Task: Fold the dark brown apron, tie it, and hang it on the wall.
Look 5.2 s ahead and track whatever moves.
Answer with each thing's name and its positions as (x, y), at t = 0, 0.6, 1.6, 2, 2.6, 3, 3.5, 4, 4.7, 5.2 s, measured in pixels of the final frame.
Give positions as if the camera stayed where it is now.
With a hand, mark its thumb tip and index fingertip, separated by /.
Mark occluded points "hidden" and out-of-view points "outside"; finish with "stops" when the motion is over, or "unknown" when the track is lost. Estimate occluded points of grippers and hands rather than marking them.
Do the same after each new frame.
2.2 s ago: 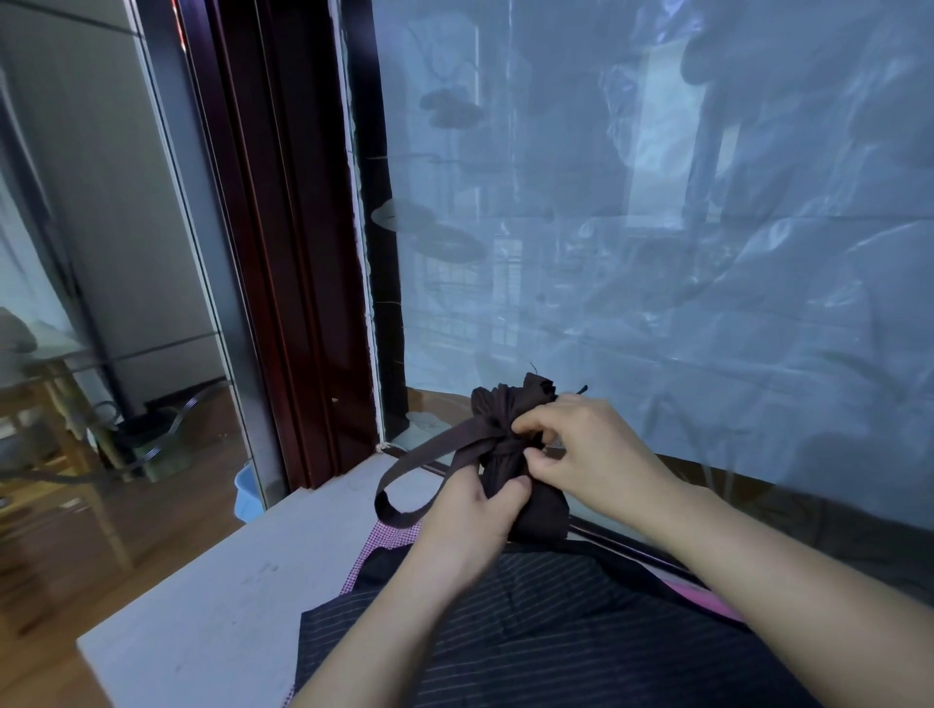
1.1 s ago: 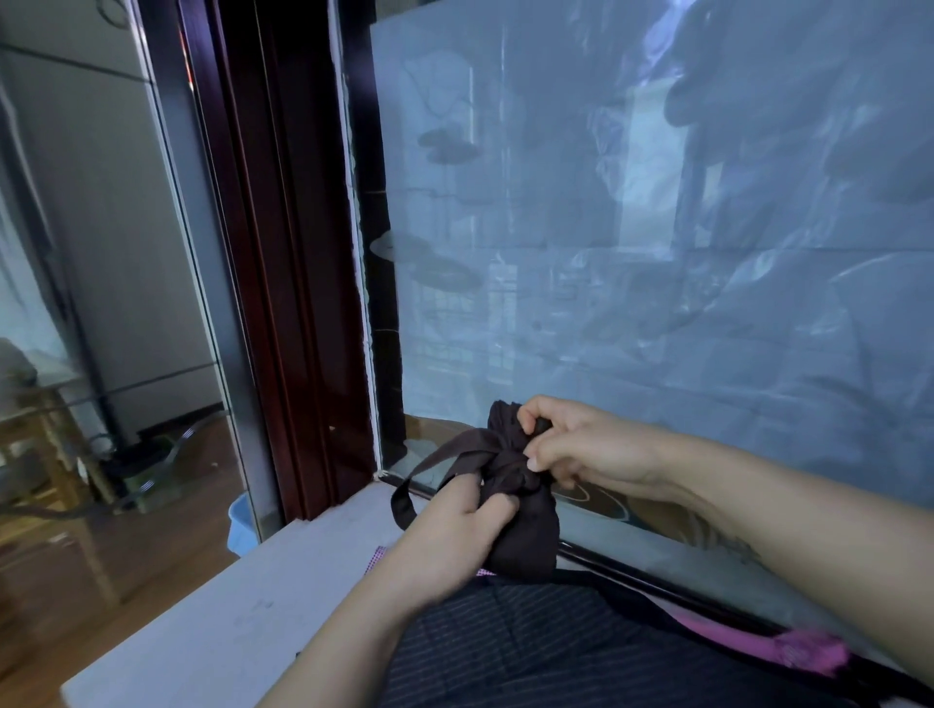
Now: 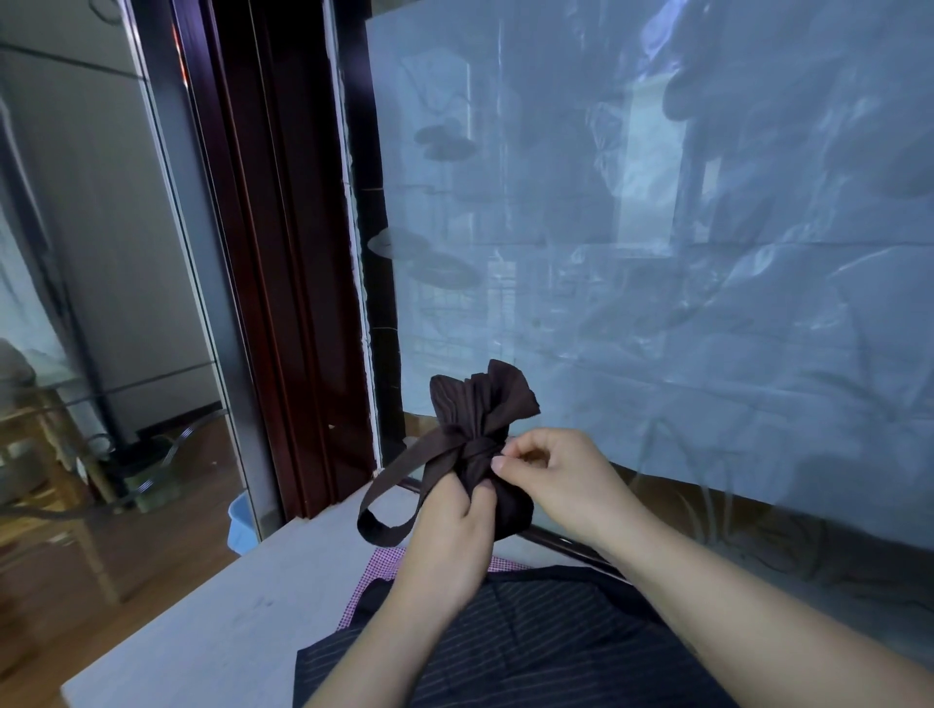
dark brown apron: (479, 447) (474, 465) (485, 467) (489, 468) (487, 471) (500, 486) (544, 514) (575, 505) (635, 486) outside
left hand: (479, 466)/(491, 488) (477, 489)/(480, 485) (501, 499)/(499, 498) (483, 501)/(480, 510) (480, 503)/(476, 507) (496, 441)/(533, 463) (542, 523)/(531, 531) (587, 476)/(577, 464) (601, 462)/(598, 431) outside/(920, 410)
right hand: (486, 458)/(493, 467) (474, 482)/(490, 486) (493, 484)/(506, 466) (505, 496)/(503, 479) (522, 540)/(533, 573) (500, 448)/(469, 429) (519, 416)/(538, 443) (600, 393)/(587, 414) (579, 486)/(597, 462) (909, 457)/outside

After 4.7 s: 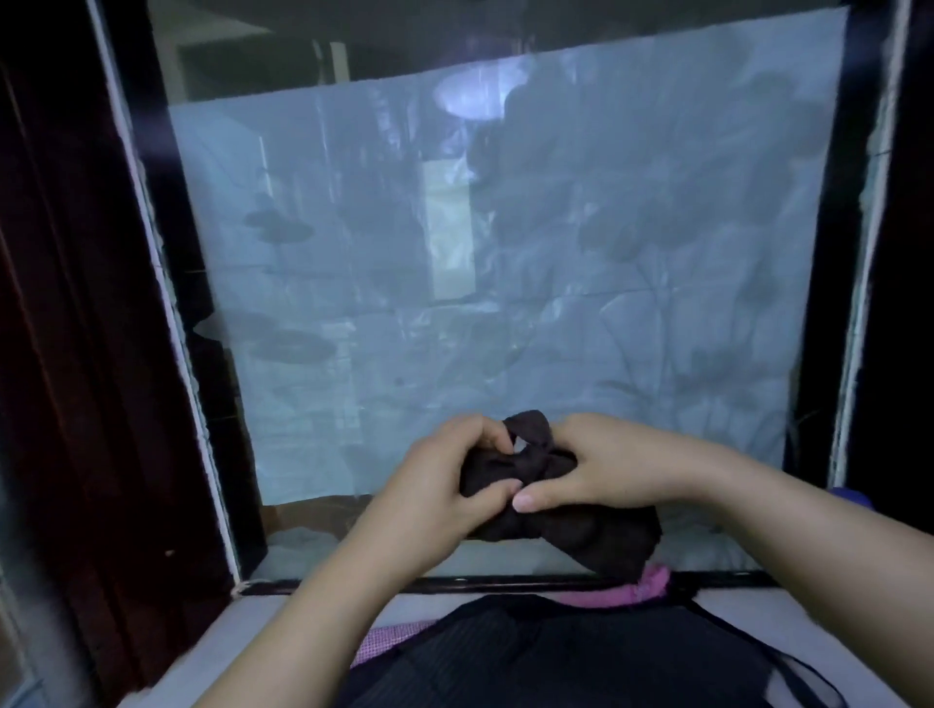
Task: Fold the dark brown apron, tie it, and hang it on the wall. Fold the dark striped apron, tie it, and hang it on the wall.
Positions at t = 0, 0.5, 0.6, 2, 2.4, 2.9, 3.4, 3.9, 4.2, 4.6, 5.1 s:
dark brown apron: (549, 489) (766, 472) (854, 458) outside outside outside outside outside outside hidden hidden
dark striped apron: (569, 660) (569, 660) (569, 660) (569, 660) (569, 660) (569, 660) (569, 660) (569, 660) (569, 660) (569, 660) outside
left hand: (518, 481)/(514, 457) (692, 383)/(676, 398) (757, 365)/(756, 374) outside outside outside outside outside outside (623, 641)/(645, 645) outside
right hand: (508, 504)/(513, 482) (679, 425)/(690, 421) (744, 412)/(772, 410) unknown

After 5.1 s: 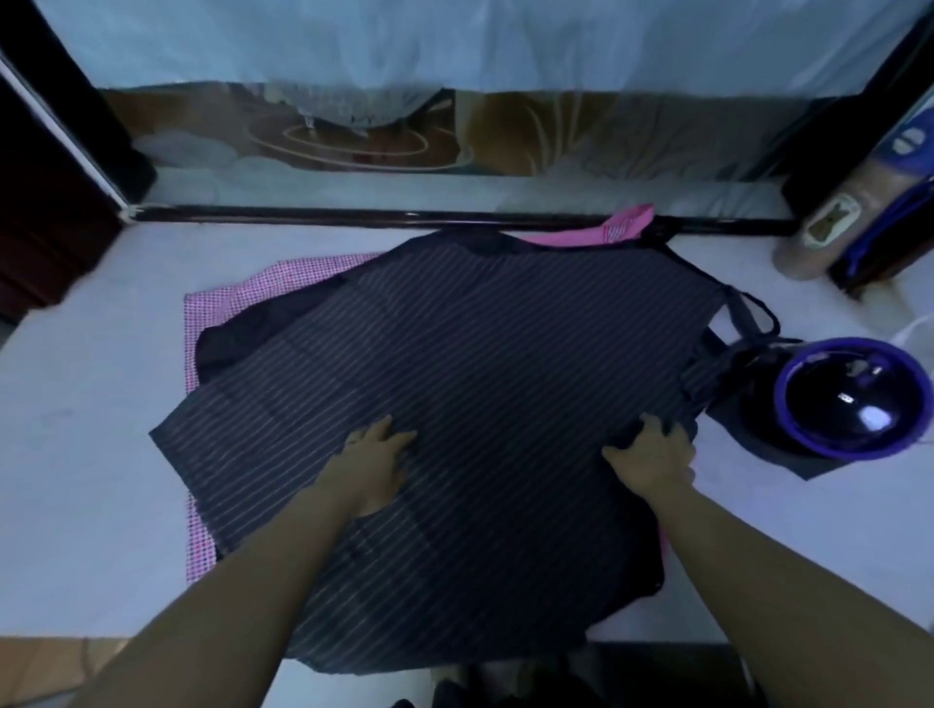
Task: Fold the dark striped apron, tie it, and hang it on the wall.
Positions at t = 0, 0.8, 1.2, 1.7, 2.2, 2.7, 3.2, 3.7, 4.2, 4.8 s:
dark striped apron: (467, 438) (405, 433) (253, 465) (143, 469) (212, 452) (118, 432) (232, 433) (176, 415) (233, 426) (222, 438)
left hand: (406, 468)/(413, 424) (515, 446)/(488, 373) (277, 433)/(305, 428) (156, 478)/(147, 462) (220, 489)/(237, 468) outside (232, 465)/(232, 407) (145, 362)/(155, 365) (209, 426)/(172, 374) (190, 444)/(159, 460)
right hand: (596, 443)/(642, 413) (450, 360)/(456, 356) (404, 364)/(431, 315) (322, 282)/(306, 281) (376, 364)/(367, 361) (315, 174)/(310, 151) (392, 384)/(395, 360) (359, 382)/(374, 391) (430, 319)/(443, 299) (418, 376)/(432, 378)

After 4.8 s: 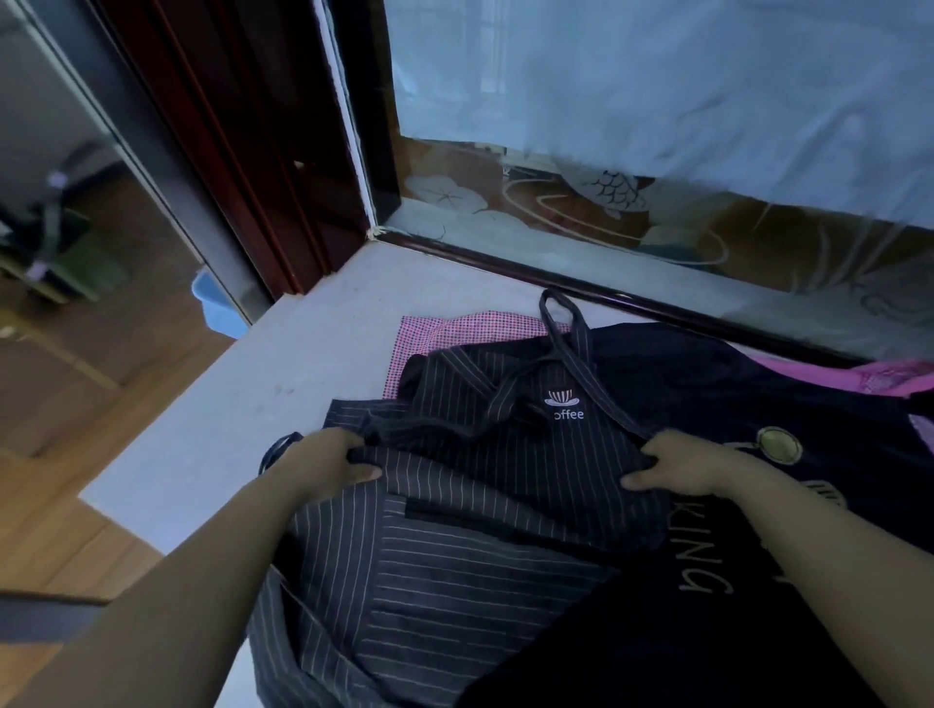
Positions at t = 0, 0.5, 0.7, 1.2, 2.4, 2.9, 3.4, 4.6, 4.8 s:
dark striped apron: (460, 511) (480, 401) (580, 302) (677, 175) (600, 259) (640, 256) (631, 262) (724, 156) (698, 144)
left hand: (381, 467)/(357, 475) (230, 226)/(188, 272) outside unknown
right hand: (614, 481)/(624, 486) (816, 84)/(820, 141) outside outside outside outside outside outside outside

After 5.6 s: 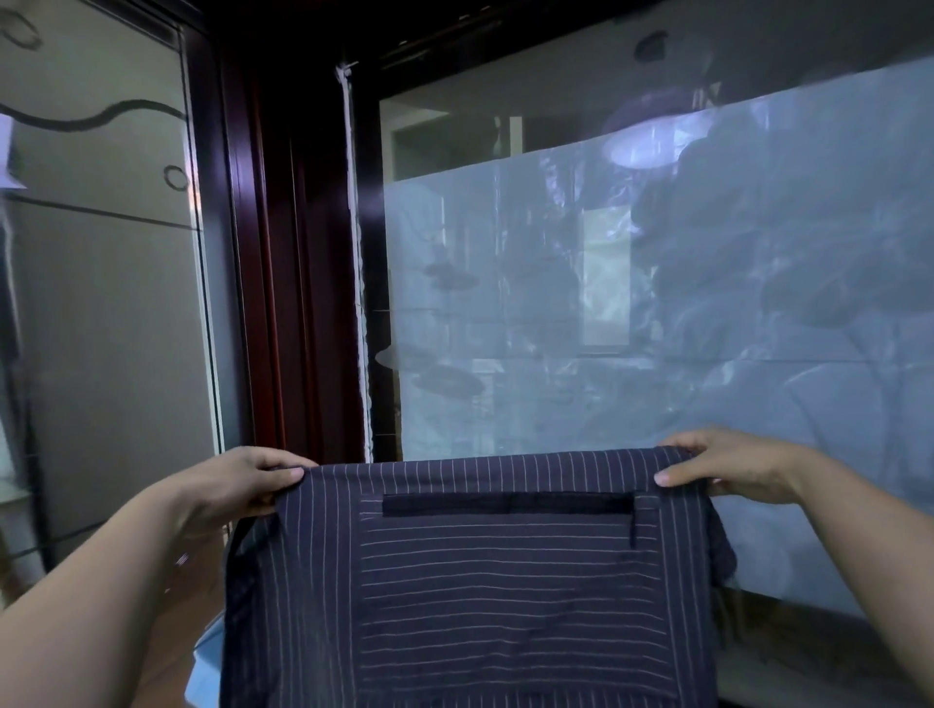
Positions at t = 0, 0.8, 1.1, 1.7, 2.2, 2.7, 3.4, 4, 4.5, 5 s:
dark striped apron: (482, 584) (430, 551) (427, 551) (449, 559) (450, 565) (451, 557) (427, 546) outside outside outside
left hand: (297, 474)/(319, 476) (251, 390)/(264, 394) (248, 378)/(260, 382) (238, 401)/(253, 405) (227, 430)/(242, 442) (294, 441)/(278, 474) (247, 534)/(248, 518) outside outside outside
right hand: (654, 487)/(644, 468) (607, 442)/(615, 453) (600, 461)/(622, 447) (591, 488)/(630, 479) (588, 427)/(591, 437) (627, 408)/(632, 424) (605, 501)/(605, 496) outside outside outside

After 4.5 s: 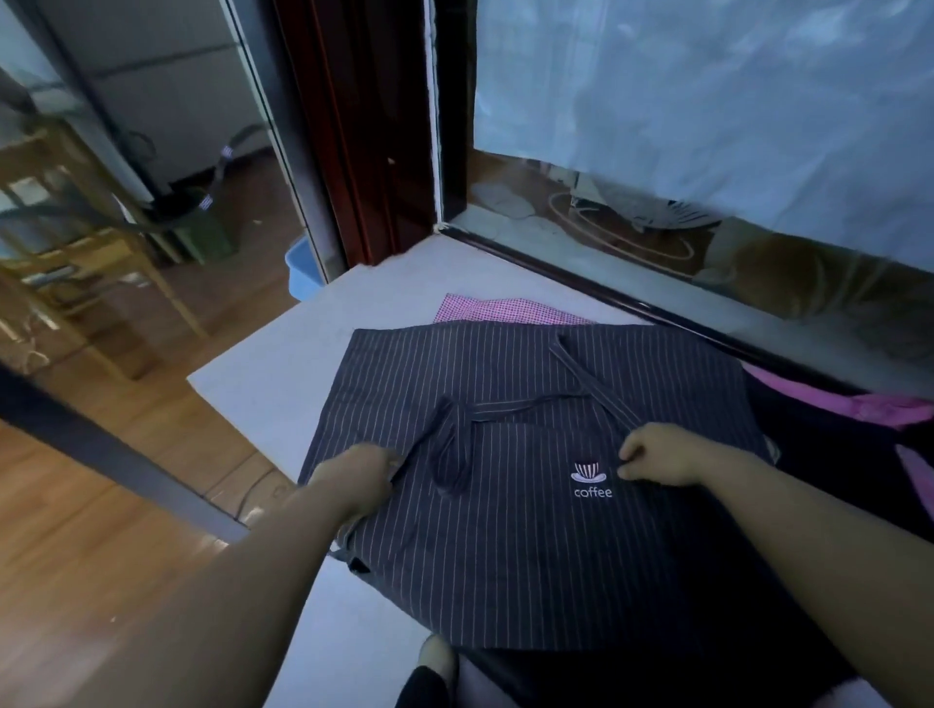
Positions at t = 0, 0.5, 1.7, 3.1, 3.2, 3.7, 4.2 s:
dark striped apron: (533, 482) (529, 464) (523, 400) (530, 412) (531, 408) (534, 441) (529, 437)
left hand: (383, 472)/(399, 469) (481, 451)/(476, 390) (458, 261)/(460, 265) (518, 384)/(508, 336) (514, 362)/(503, 329) (476, 463)/(466, 432) (342, 492)/(358, 474)
right hand: (615, 470)/(621, 461) (575, 398)/(580, 378) (583, 281)/(585, 299) (541, 358)/(565, 323) (547, 350)/(565, 313) (565, 470)/(578, 446) (475, 515)/(468, 480)

